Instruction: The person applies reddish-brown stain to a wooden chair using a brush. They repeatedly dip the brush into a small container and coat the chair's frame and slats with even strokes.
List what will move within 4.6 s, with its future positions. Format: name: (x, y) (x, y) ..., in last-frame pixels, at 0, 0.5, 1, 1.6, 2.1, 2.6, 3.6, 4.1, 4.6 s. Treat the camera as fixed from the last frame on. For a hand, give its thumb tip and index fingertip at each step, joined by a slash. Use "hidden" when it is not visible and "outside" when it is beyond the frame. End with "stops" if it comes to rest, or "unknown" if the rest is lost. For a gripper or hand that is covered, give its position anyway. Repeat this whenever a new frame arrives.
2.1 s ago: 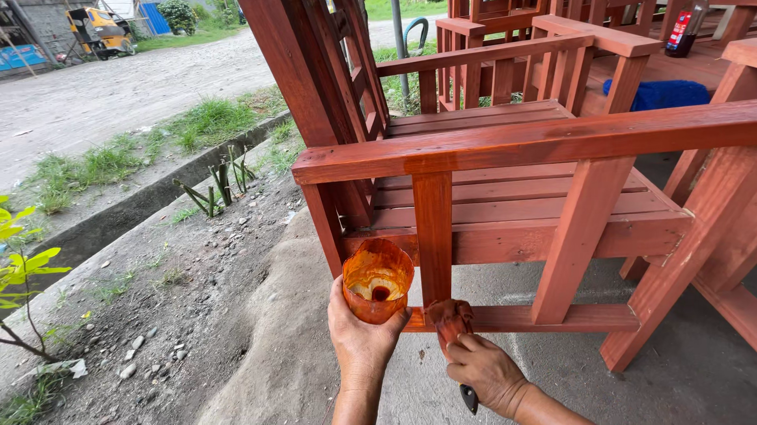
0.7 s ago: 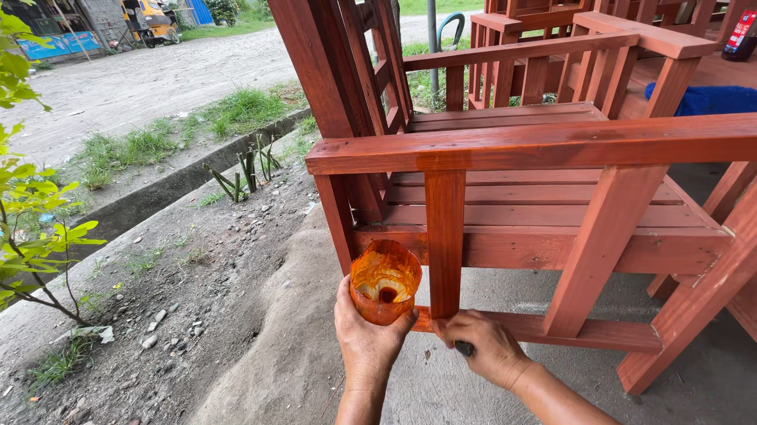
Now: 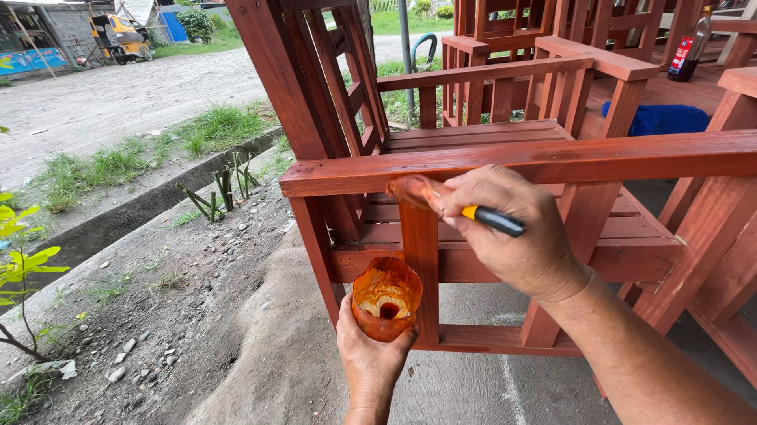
orange-stained cut plastic bottle cup: (386, 299) (372, 305) (345, 317) (455, 281) (499, 276) (498, 285) (478, 318) (422, 316) (390, 309)
paintbrush with yellow and black handle: (447, 203) (475, 202) (302, 210) (556, 206) outside outside (517, 313) (524, 261) (491, 252)
left hand: (415, 329)/(349, 289) (405, 334)/(338, 298) (379, 334)/(308, 301) (490, 318)/(425, 267) (533, 320)/(467, 258) (532, 329)/(470, 266) (507, 357)/(453, 301) (456, 338)/(410, 294) (426, 331)/(372, 293)
right hand: (445, 218)/(451, 210) (468, 209)/(485, 215) (299, 224)/(308, 219) (550, 215)/(569, 213) outside outside (520, 330)/(517, 327) (530, 263)/(541, 261) (482, 262)/(489, 263)

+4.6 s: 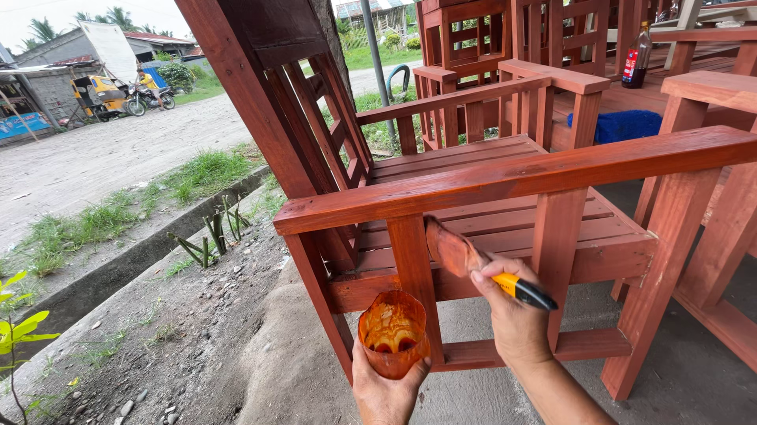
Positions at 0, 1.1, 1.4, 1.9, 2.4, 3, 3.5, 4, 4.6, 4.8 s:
paintbrush with yellow and black handle: (483, 266) (495, 345) (499, 300) (497, 298) (489, 364) (483, 352) (487, 361) (507, 343) (496, 348) (495, 361)
right hand: (475, 276)/(482, 276) (495, 347)/(505, 347) (496, 304)/(508, 300) (499, 307)/(513, 304) (483, 357)/(490, 353) (477, 349)/(485, 346) (493, 384)/(480, 374) (506, 362)/(499, 353) (492, 341)/(499, 340) (489, 351)/(497, 349)

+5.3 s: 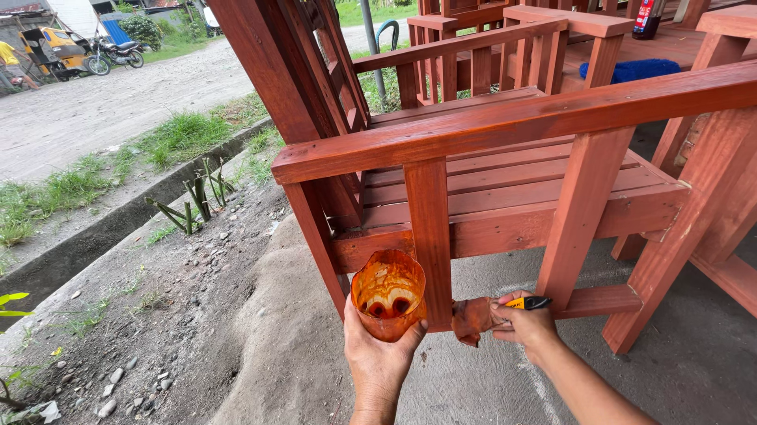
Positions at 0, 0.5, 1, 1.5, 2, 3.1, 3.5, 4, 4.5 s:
orange-stained cut plastic bottle cup: (388, 294) (386, 294) (391, 297) (393, 297) (382, 300) (403, 286) (408, 277) (421, 276) (405, 276)
paintbrush with yellow and black handle: (494, 312) (491, 291) (480, 302) (485, 324) (454, 317) (571, 259) (508, 270) (540, 262) (543, 282)
left hand: (427, 318)/(363, 281) (423, 318)/(360, 279) (428, 322)/(368, 284) (431, 321)/(370, 283) (421, 324)/(361, 289) (439, 317)/(374, 272) (446, 307)/(385, 266) (461, 304)/(402, 264) (445, 302)/(385, 267)
right hand: (489, 299)/(496, 298) (484, 292)/(489, 287) (467, 296)/(474, 293) (479, 329)/(483, 327) (459, 324)/(451, 328) (556, 263)/(566, 266) (495, 293)/(498, 283) (519, 278)/(521, 272) (522, 299)/(527, 295)

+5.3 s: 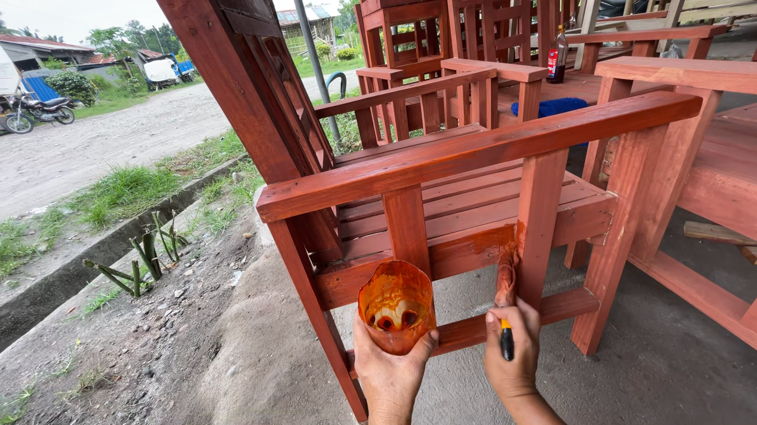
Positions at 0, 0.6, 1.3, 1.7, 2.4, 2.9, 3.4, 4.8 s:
paintbrush with yellow and black handle: (505, 301) (502, 289) (505, 276) (498, 275) (500, 288) (508, 287) (473, 313) (512, 240)
left hand: (436, 331)/(377, 300) (433, 328)/(375, 299) (427, 327)/(369, 298) (440, 330)/(374, 294) stops
right hand: (488, 312)/(492, 310) (503, 308)/(501, 300) (501, 286)/(507, 284) (494, 284)/(501, 280) (497, 303)/(502, 303) (507, 295)/(513, 294) (464, 321)/(470, 322) (490, 242)/(505, 244)

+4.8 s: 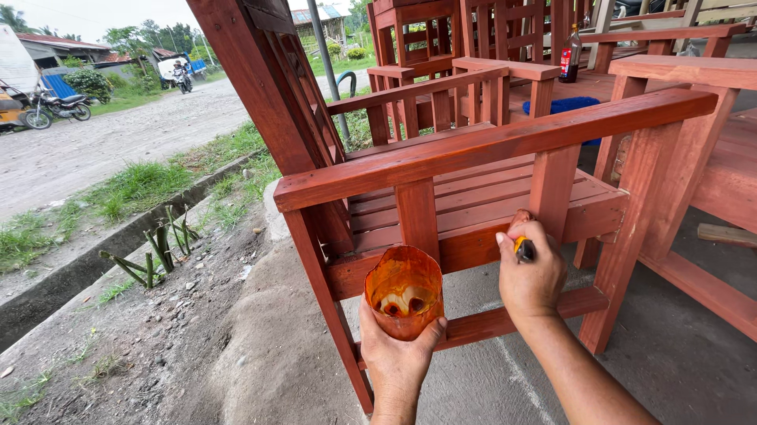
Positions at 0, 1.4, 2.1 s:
orange-stained cut plastic bottle cup: (405, 292) (411, 294) (422, 291)
paintbrush with yellow and black handle: (522, 237) (546, 260) (542, 214)
left hand: (444, 318)/(381, 283) (451, 319)/(389, 282) (465, 318)/(401, 281)
right hand: (500, 239)/(514, 241) (532, 276)/(542, 273) (528, 224)/(537, 220)

